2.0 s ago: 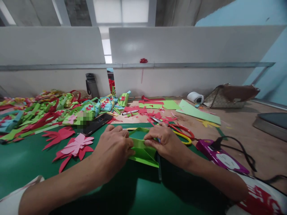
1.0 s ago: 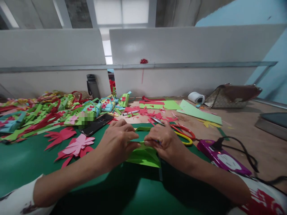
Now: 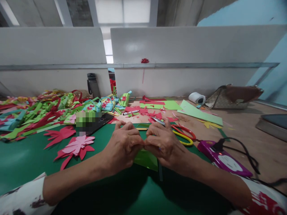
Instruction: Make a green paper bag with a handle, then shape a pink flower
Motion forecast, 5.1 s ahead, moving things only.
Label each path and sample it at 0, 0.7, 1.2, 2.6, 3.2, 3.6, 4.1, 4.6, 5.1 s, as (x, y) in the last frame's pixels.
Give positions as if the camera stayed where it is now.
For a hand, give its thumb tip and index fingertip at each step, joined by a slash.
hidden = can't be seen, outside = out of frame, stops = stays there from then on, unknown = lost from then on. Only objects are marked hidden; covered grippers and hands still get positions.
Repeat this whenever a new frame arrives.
green paper bag: (144, 155) (144, 153) (144, 152) (141, 145) (143, 152) (143, 150) (140, 145) (139, 143) (135, 139)
left hand: (141, 142)/(142, 151) (142, 140)/(141, 148) (139, 141)/(142, 148) (135, 139)/(138, 139) (139, 140)/(142, 145) (135, 139)/(136, 145) (131, 132)/(130, 139) (129, 129)/(127, 135) (128, 124)/(124, 127)
right hand: (149, 144)/(151, 151) (158, 138)/(155, 147) (158, 140)/(154, 146) (153, 135)/(148, 141) (151, 138)/(150, 146) (157, 137)/(155, 144) (162, 134)/(159, 140) (164, 133)/(159, 139) (158, 132)/(153, 124)

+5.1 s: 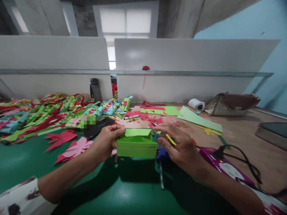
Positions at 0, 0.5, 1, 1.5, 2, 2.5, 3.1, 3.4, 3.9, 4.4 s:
green paper bag: (137, 144) (137, 141) (144, 135) (144, 135) (148, 143) (144, 143) (142, 149) (150, 146) (146, 152) (144, 155)
left hand: (130, 129)/(126, 131) (130, 129)/(127, 134) (125, 122)/(131, 127) (123, 136)/(151, 137) (143, 152)/(154, 140) (135, 135)/(153, 139) (144, 145)/(156, 142) (129, 128)/(142, 129) (145, 147)/(142, 136) (144, 149)/(144, 139)
right hand: (159, 138)/(154, 129) (150, 147)/(147, 140) (152, 147)/(150, 150) (155, 148)/(151, 150) (141, 165)/(144, 164) (147, 159)/(143, 168) (141, 170)/(139, 178) (148, 144)/(144, 151) (150, 139)/(143, 137) (148, 143)/(139, 142)

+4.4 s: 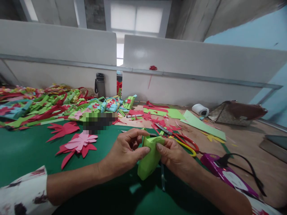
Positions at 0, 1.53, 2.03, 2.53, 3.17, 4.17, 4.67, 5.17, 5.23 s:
green paper bag: (150, 155) (134, 145) (138, 152) (137, 154) (137, 149) (133, 147) stops
left hand: (151, 150)/(151, 139) (121, 157)/(125, 161) (117, 158)/(122, 162) unknown

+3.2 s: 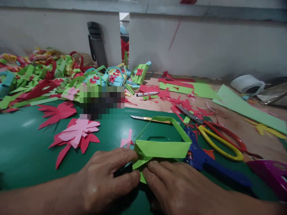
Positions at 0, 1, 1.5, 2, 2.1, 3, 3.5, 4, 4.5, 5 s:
green paper bag: (158, 155) (151, 152) (152, 152) (151, 152) (151, 152) (157, 151) (180, 171) (209, 205) (195, 196) (189, 198)
left hand: (132, 179)/(142, 177) (135, 144)/(143, 135) (135, 144)/(142, 139) (130, 151)/(144, 148) (130, 158)/(144, 158) (143, 175)/(154, 147) (171, 196)/(179, 165) outside/(202, 200) (174, 200)/(180, 202) (167, 201)/(178, 211)
right hand: (156, 187)/(147, 183) (161, 174)/(143, 175) (162, 182)/(143, 179) (162, 184)/(144, 179) (161, 183)/(143, 178) (152, 187)/(149, 181) (181, 197)/outside unknown

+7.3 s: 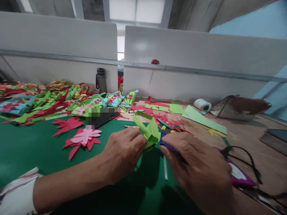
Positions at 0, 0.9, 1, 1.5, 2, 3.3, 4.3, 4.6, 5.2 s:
green paper bag: (150, 135) (152, 142) (152, 142) (150, 145) (150, 148) (148, 149) (149, 147) (148, 146) (146, 129)
left hand: (142, 144)/(142, 151) (142, 130)/(145, 132) (145, 137)/(147, 137) (145, 148)/(146, 155) (145, 149)/(148, 157) (141, 153)/(145, 158) (138, 151)/(141, 155) (145, 152)/(147, 155) (134, 124)/(129, 122)
right hand: (162, 148)/(158, 145) (165, 140)/(161, 147) (164, 141)/(160, 148) (162, 144)/(156, 151) (156, 147)/(151, 153) (153, 151)/(149, 153) (168, 153)/(155, 151) (163, 150)/(152, 152) (173, 124)/(169, 115)

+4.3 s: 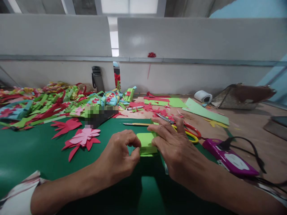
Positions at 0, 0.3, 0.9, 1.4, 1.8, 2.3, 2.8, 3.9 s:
green paper bag: (147, 144) (146, 142) (143, 125) (144, 116) (146, 119) (143, 119) (149, 118) (140, 140)
left hand: (136, 148)/(139, 152) (143, 148)/(145, 152) (130, 121)/(125, 119) (133, 122)/(132, 112) (135, 125)/(132, 118) (134, 124)/(131, 112) (126, 119)/(124, 112) (134, 137)/(137, 141)
right hand: (167, 148)/(153, 148) (161, 146)/(151, 148) (170, 119)/(167, 109) (160, 132)/(164, 132) (171, 126)/(178, 120) (166, 124)/(167, 123) (169, 130)/(164, 134) (161, 152)/(151, 151)

